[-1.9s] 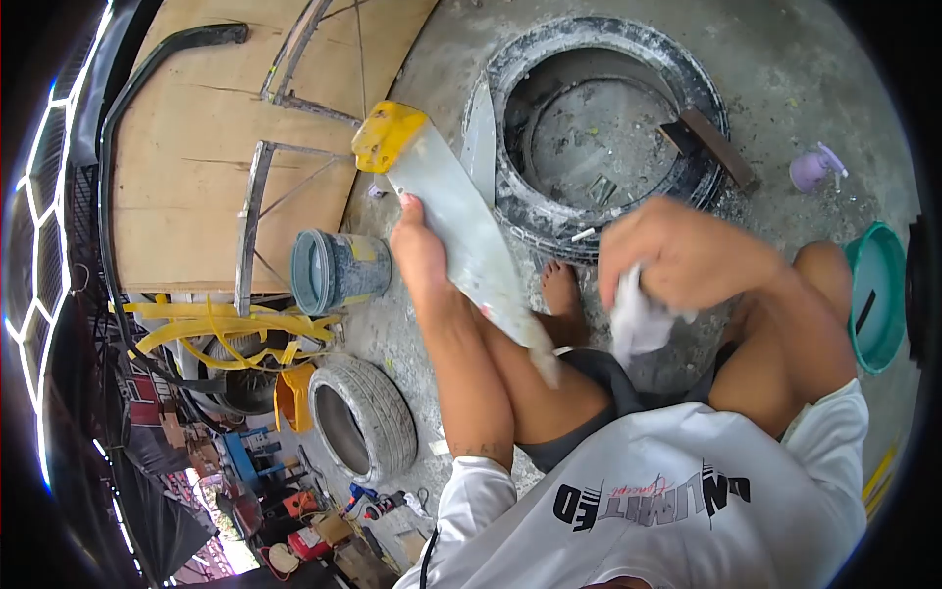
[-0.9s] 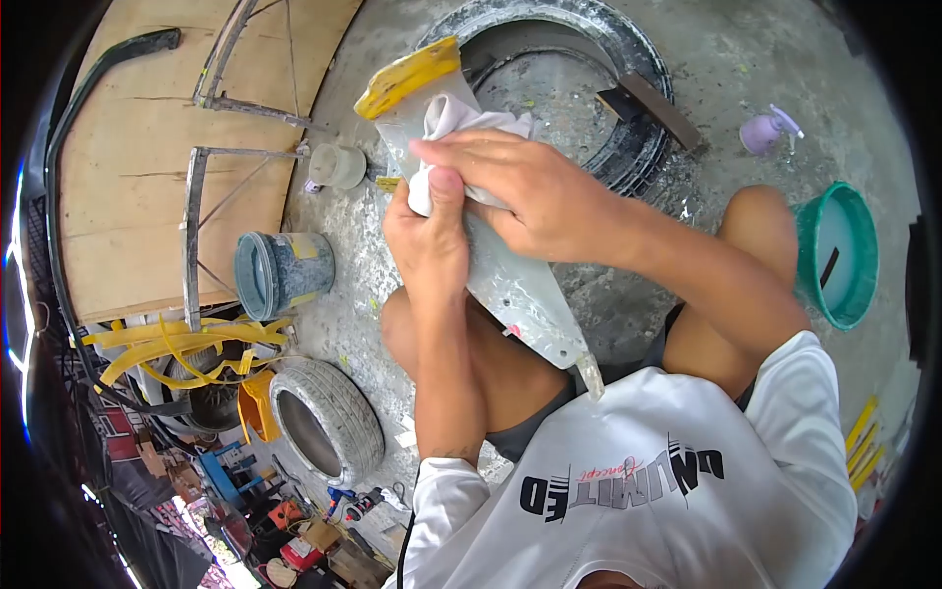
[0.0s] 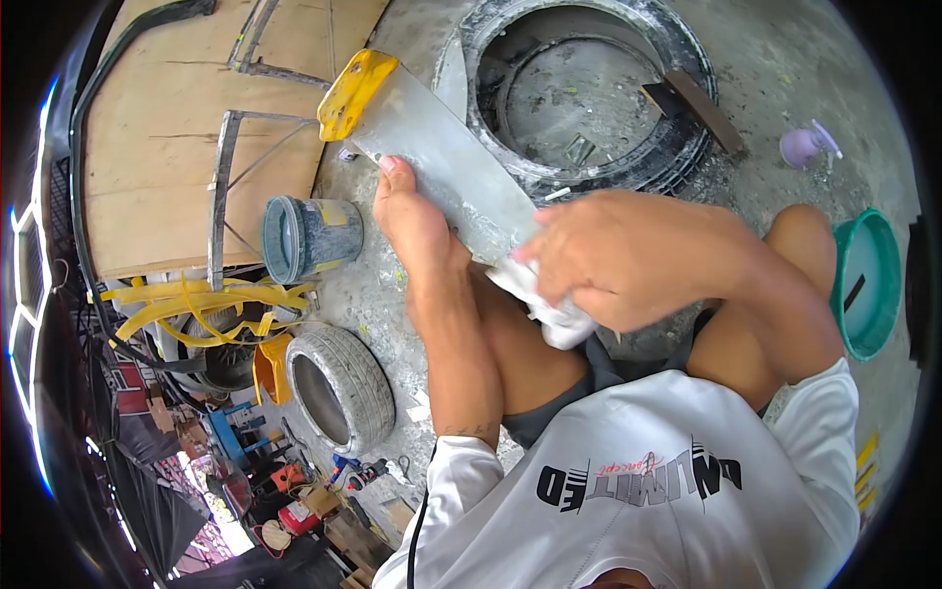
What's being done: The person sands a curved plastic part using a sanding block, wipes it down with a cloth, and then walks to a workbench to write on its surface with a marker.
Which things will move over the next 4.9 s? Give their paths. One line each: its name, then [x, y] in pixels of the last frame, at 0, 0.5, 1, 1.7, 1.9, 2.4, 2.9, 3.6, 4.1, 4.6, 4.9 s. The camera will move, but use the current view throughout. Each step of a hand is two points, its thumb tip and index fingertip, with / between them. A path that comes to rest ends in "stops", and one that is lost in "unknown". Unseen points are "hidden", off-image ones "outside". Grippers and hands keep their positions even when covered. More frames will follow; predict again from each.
gray curved plastic part with yellow end: [449, 177] [473, 190] [493, 221] [534, 222] [534, 212] [482, 133] [580, 197] [563, 169] [523, 173] [440, 180] [434, 197]
white cloth: [545, 302] [616, 187] [594, 228] [504, 121] [514, 147] [557, 100] [588, 90] [657, 60] [674, 39] [691, 309] [750, 150]
left hand: [387, 157]/[416, 136] [403, 161]/[431, 141] [442, 155]/[479, 154] [467, 141]/[500, 149] [455, 138]/[491, 137] [474, 113]/[481, 102] [550, 120]/[552, 107] [532, 121]/[511, 103] [453, 139]/[481, 139] [365, 157]/[387, 148] [389, 177]/[411, 164]
right hand: [595, 285]/[571, 294] [623, 143]/[524, 93] [599, 202]/[534, 188] [546, 184]/[509, 152] [562, 220]/[518, 199] [571, 140]/[582, 85] [609, 112]/[595, 52] [686, 53]/[657, 6] [700, 21]/outside [682, 234]/[650, 252] [766, 72]/[723, 58]

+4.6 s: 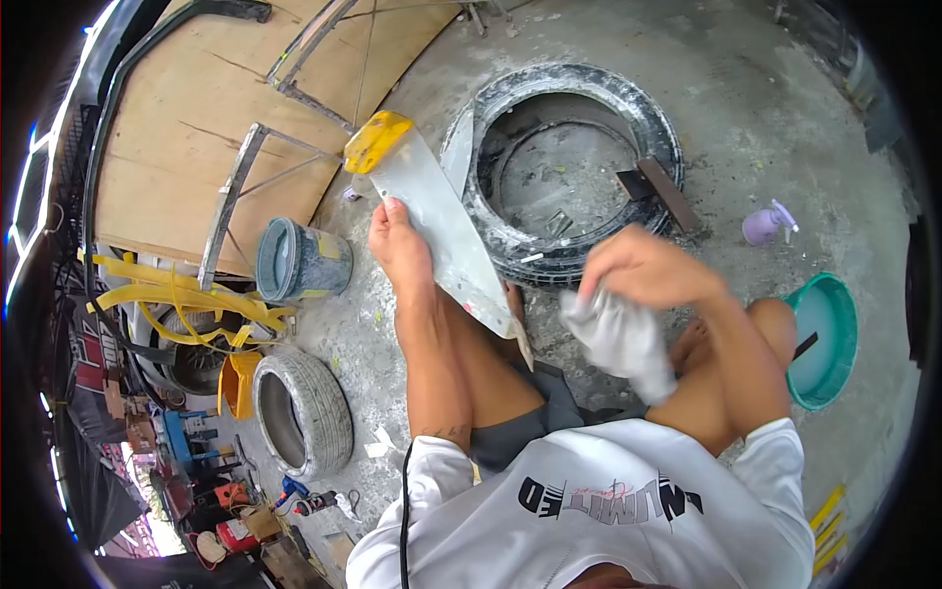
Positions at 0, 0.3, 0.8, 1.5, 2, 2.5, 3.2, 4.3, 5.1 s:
gray curved plastic part with yellow end: [440, 228] [432, 242] [476, 221] [563, 84] [789, 64] [850, 203] [853, 201] [691, 85] [635, 96]
white cloth: [621, 339] [667, 219] [603, 330] [618, 261] [747, 226] [806, 230] [804, 228] [736, 208] [712, 132]
left hand: [387, 198]/[404, 195] [399, 219]/[418, 212] [404, 200]/[422, 199] [479, 255]/[472, 225] [726, 281]/[737, 240] [773, 339]/[787, 304] [768, 340]/[777, 305] [511, 308]/[501, 286] [511, 278]/[505, 272]
right hand: [616, 282]/[591, 295] [687, 162]/[653, 155] [551, 329]/[554, 319] [569, 212]/[579, 224] [762, 150]/[752, 152] [845, 178]/[828, 166] [837, 178]/[824, 178] [714, 168]/[709, 160] [675, 113]/[688, 127]

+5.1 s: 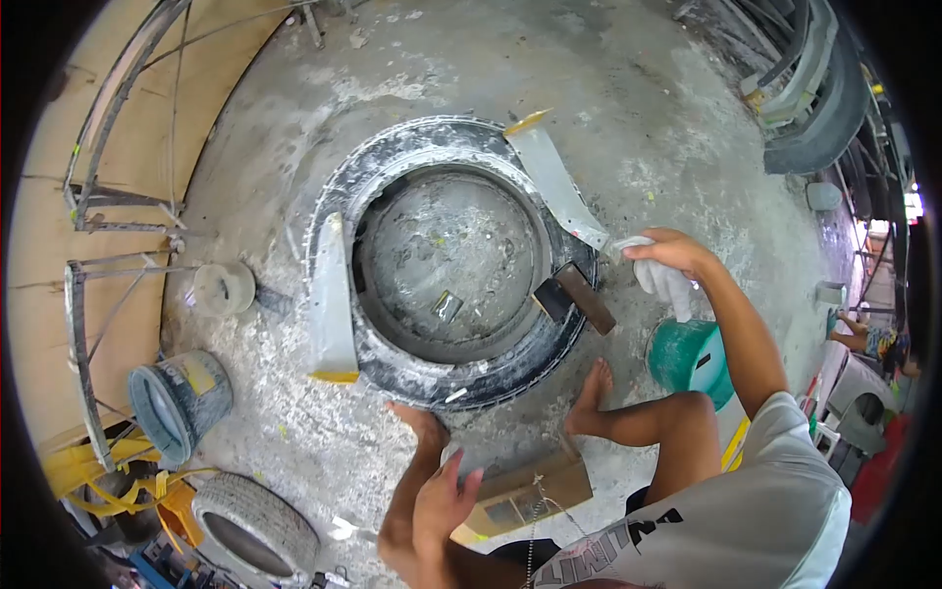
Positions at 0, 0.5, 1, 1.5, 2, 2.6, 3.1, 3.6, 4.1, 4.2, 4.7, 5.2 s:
white cloth: [661, 275] [452, 131] [423, 141] [423, 141] hidden hidden hidden hidden hidden hidden hidden hidden
left hand: [479, 474]/[459, 453] [494, 445]/[481, 437] [337, 448]/[334, 434] [573, 545]/[548, 503] [780, 567]/[777, 548] [832, 464]/[826, 449] [827, 485]/[823, 473] [811, 535]/[803, 527] unknown
right hand: [627, 256]/[628, 252] [434, 110]/[459, 86] [699, 575]/[719, 550] outside outside outside outside outside outside [717, 588]/[717, 588] [777, 533]/[773, 533] [807, 518]/[802, 521]

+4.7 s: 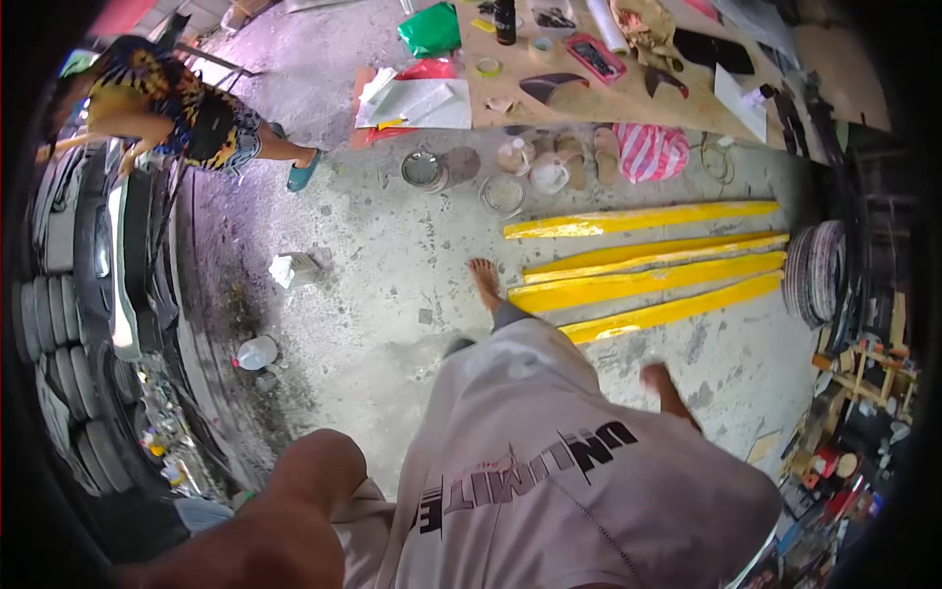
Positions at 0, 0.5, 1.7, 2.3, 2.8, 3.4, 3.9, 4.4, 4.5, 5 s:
dark blue marker: hidden hidden [595, 74] [601, 114] [652, 112] [643, 121] [640, 122] [640, 122] [640, 123] [636, 108]
black marker cap: hidden hidden hidden [579, 112] [542, 157] hidden hidden hidden hidden [581, 120]
right hand: [634, 364]/[636, 363] [613, 256]/[620, 253] [598, 66]/[602, 64] [605, 98]/[600, 105] [641, 108]/[645, 111] [631, 117]/[636, 118] [630, 121]/[634, 119] [630, 121]/[634, 119] [630, 122]/[633, 120] [624, 108]/[628, 108]

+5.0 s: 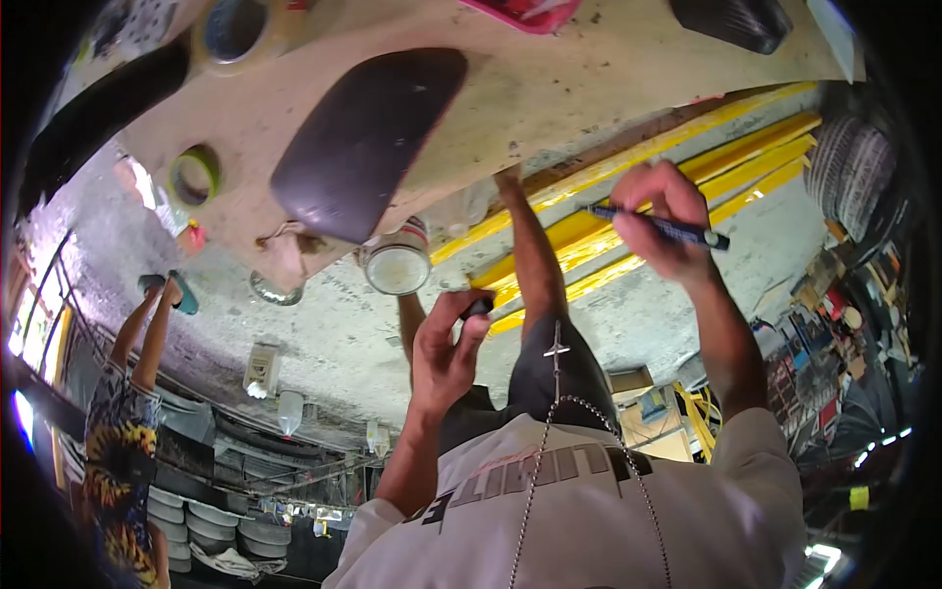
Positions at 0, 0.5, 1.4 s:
dark blue marker: [662, 225] [539, 332] [457, 384]
black marker cap: [478, 308] [440, 343] hidden
left hand: [489, 315]/[484, 299] [458, 356]/[447, 320] [455, 393]/[447, 368]
right hand: [618, 217]/[630, 205] [449, 353]/[491, 334] [453, 388]/[451, 381]

